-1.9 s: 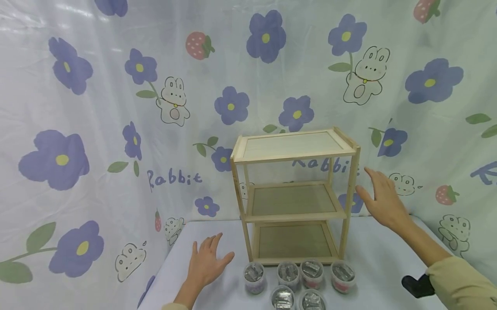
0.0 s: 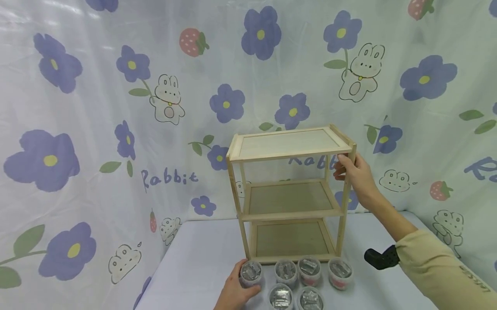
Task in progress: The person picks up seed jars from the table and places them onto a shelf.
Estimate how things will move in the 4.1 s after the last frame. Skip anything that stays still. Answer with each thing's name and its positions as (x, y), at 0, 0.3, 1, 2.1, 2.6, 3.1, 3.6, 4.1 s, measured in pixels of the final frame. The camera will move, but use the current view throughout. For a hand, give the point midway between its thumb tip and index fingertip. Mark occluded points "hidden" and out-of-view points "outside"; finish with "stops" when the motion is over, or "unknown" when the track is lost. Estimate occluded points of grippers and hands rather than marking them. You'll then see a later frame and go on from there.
purple-label seed jar: (251, 275) (251, 274) (252, 275) (237, 247) (238, 217) (243, 193) (253, 163) (274, 140)
left hand: (245, 276) (245, 275) (246, 275) (232, 246) (230, 214) (236, 190) (247, 157) (268, 131)

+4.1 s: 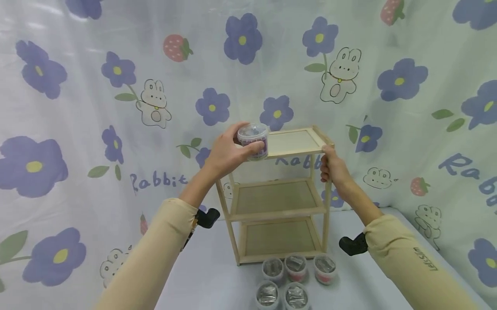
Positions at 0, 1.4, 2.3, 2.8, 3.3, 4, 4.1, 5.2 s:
purple-label seed jar: (254, 141) (304, 131) stops
left hand: (248, 133) (294, 121) (286, 122) (277, 129) (258, 143) (245, 202) (244, 210) (248, 266)

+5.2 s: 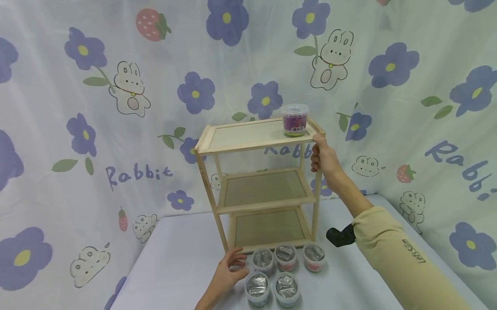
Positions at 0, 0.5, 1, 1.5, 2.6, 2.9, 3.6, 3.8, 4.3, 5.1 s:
purple-label seed jar: (262, 261) (262, 261) (263, 262) (259, 261) (226, 225) (213, 213) (196, 183) (193, 168) (201, 136) (215, 120)
blue-label seed jar: (258, 288) (262, 294) (267, 299) stops
left hand: (237, 260) (248, 262) (258, 262) (256, 261) (224, 221) (211, 209) (193, 178) (190, 161) (197, 129) (209, 112)

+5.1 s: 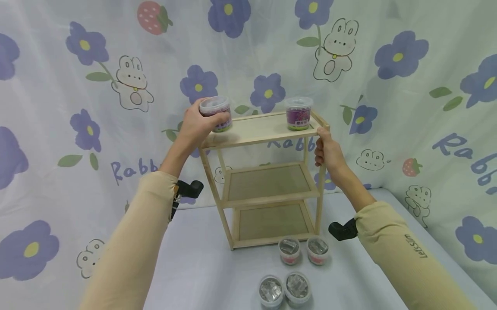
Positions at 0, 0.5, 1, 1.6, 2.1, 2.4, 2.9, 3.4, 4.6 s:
purple-label seed jar: (217, 115) (221, 117) (223, 121) (223, 124) stops
left hand: (211, 106) (214, 108) (216, 110) (216, 111) (213, 111) (205, 112) (191, 117) (181, 125) (182, 154)

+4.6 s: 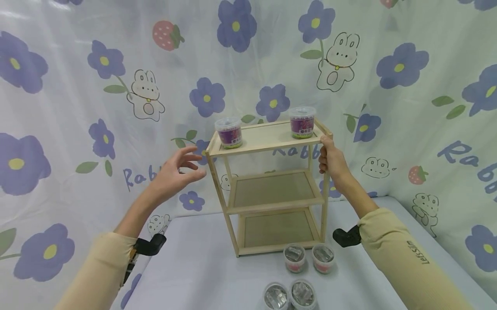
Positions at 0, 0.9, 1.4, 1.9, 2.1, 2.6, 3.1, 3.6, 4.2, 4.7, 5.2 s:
left hand: (192, 159) (198, 180) (203, 195) (208, 212) (210, 216) (219, 229) (232, 248) (247, 270) (259, 289) (271, 293) (278, 298)

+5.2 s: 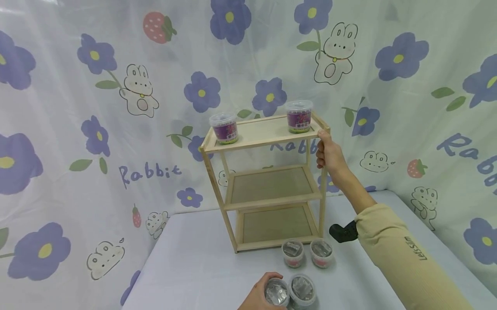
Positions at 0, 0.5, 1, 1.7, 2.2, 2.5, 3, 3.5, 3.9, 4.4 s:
blue-label seed jar: (276, 294) (273, 290) (270, 283) (257, 255) (254, 226) (261, 213) (278, 184) (293, 172) (297, 173) (299, 177)
left hand: (276, 294) (273, 291) (270, 285) (256, 251) (253, 224) (260, 208) (276, 180) (292, 163) (296, 164) (296, 167)

